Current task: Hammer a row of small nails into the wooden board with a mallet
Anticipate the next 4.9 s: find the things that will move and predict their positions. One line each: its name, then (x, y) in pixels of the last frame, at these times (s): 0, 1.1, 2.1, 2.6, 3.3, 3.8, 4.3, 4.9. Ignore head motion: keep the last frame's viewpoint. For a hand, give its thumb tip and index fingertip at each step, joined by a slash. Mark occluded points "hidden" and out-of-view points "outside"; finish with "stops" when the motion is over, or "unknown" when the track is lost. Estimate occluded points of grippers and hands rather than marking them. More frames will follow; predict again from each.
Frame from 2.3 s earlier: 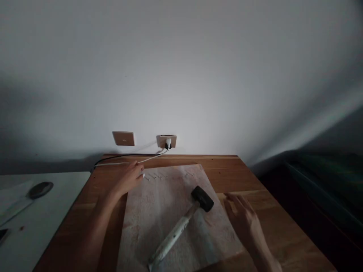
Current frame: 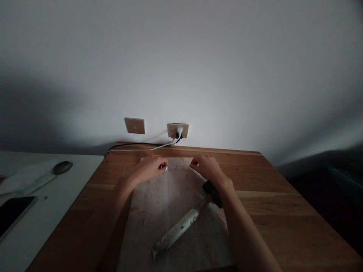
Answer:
small metal nail: (166, 168) (173, 184) (171, 190) stops
small metal nail: hidden hidden (164, 166) (168, 174) (166, 192) stops
small metal nail: (192, 165) (191, 167) (198, 162) (204, 166) (197, 168) (174, 191) stops
left hand: (163, 168)/(167, 170) (169, 186)/(173, 184) (162, 167)/(165, 169) (165, 175)/(166, 176) (162, 167)/(166, 164) (166, 168)/(173, 168) (167, 167)/(171, 169) (167, 167)/(169, 168)
right hand: (192, 165)/(192, 167) (193, 166)/(190, 167) (198, 163)/(195, 165) (205, 166)/(203, 167) (197, 168)/(193, 169) (183, 186)/(174, 186) (183, 166)/(184, 166) (183, 176)/(179, 178)

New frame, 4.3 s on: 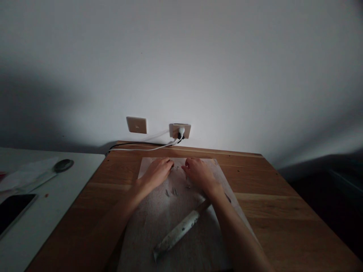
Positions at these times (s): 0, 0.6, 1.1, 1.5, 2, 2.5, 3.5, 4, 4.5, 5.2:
pale wooden board: (179, 206) (179, 206) (179, 206) (179, 206) (179, 206) (179, 206) (182, 210) (146, 209) (115, 213) (137, 214)
small metal nail: (172, 167) (172, 166) (172, 170) (173, 177) (169, 177) (166, 182) (166, 182) hidden hidden hidden
left hand: (168, 167)/(172, 169) (168, 167)/(170, 168) (170, 169)/(169, 172) (171, 180)/(167, 184) (165, 176)/(166, 179) (162, 164)/(166, 165) (139, 201)/(140, 194) (93, 192)/(96, 193) (59, 192)/(62, 192) (82, 200)/(85, 193)
right hand: (184, 167)/(185, 167) (185, 177)/(180, 179) (178, 168)/(178, 167) (178, 167)/(176, 169) (180, 167)/(173, 169) (182, 169)/(178, 165) (241, 227)/(233, 220) unknown

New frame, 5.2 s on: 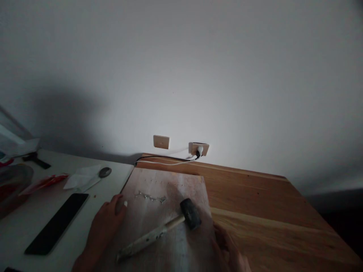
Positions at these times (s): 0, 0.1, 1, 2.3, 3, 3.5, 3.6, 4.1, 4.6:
pale wooden board: (163, 221) (175, 222) (210, 237) (207, 231) stops
black rubber mallet with pale handle: (162, 230) (162, 230) (162, 230) (339, 265) (344, 259) (349, 264) (349, 264) (334, 253) (317, 237)
small metal nail: hidden hidden hidden (214, 205) (237, 196) stops
left hand: (122, 203)/(122, 197) (133, 206)/(133, 199) (164, 219)/(167, 211) (207, 206)/(216, 205) (230, 197)/(238, 197) (231, 197)/(238, 196) (231, 198)/(238, 196) (231, 199)/(238, 200) (231, 199)/(238, 195)
right hand: (215, 236)/(212, 226) (228, 239)/(225, 229) (277, 267)/(275, 257) (263, 238)/(258, 223) (263, 238)/(260, 215) (264, 239)/(260, 213) (264, 240)/(259, 213) (262, 235)/(258, 217) (261, 229)/(254, 224)

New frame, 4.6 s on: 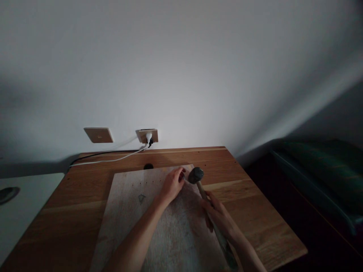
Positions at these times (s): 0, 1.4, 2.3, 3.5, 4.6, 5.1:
black rubber mallet with pale handle: (209, 207) (207, 197) (208, 197) (206, 209) (205, 206) (203, 205)
small metal nail: hidden hidden hidden hidden (164, 189) (173, 179)
left hand: (181, 180)/(186, 175) (181, 181)/(186, 173) (180, 180)/(185, 170) (161, 188)/(166, 179) (162, 190)/(162, 190) (170, 183)/(175, 183)
right hand: (199, 199)/(198, 195) (194, 182)/(191, 182) (193, 184)/(191, 184) (201, 195)/(196, 192) (200, 191)/(194, 187) (200, 191)/(194, 187)

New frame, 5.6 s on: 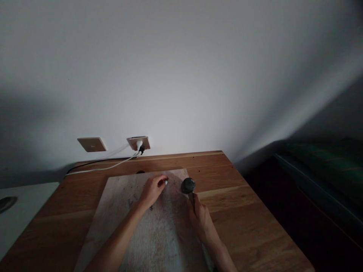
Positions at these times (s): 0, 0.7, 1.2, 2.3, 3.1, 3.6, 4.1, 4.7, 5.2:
black rubber mallet with pale handle: (196, 216) (196, 217) (197, 217) (180, 206) (183, 206) (186, 226) stops
small metal nail: hidden hidden hidden hidden hidden hidden (148, 209) (153, 189) (158, 182)
left hand: (163, 183)/(168, 180) (163, 184)/(168, 183) (164, 184)/(169, 181) (161, 185)/(168, 175) (163, 185)/(168, 174) (149, 197)/(158, 193) (142, 210)/(147, 213) (149, 191)/(155, 191) (154, 185)/(160, 182)
right hand: (189, 199)/(185, 198) (189, 199)/(185, 196) (188, 199)/(187, 198) (170, 190)/(170, 190) (172, 191)/(172, 189) (177, 211)/(176, 209) stops

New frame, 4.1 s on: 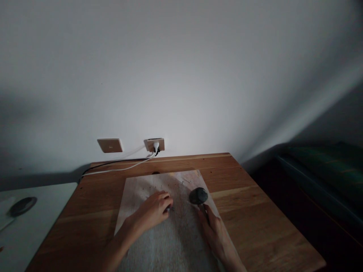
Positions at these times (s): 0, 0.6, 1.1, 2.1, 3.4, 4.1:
black rubber mallet with pale handle: (209, 224) (210, 224) (210, 225) (208, 218) (195, 208) (201, 222)
small metal nail: (170, 208) (172, 188) (175, 182) (176, 183) (175, 181) (176, 184)
left hand: (164, 209)/(170, 211) (169, 191)/(175, 190) (171, 185)/(177, 183) (173, 187)/(178, 180) (172, 186)/(177, 176) (167, 210)/(175, 211)
right hand: (201, 210)/(197, 205) (201, 209)/(196, 207) (201, 209)/(197, 206) (197, 203)/(194, 202) (184, 193)/(182, 193) (194, 207)/(188, 205)

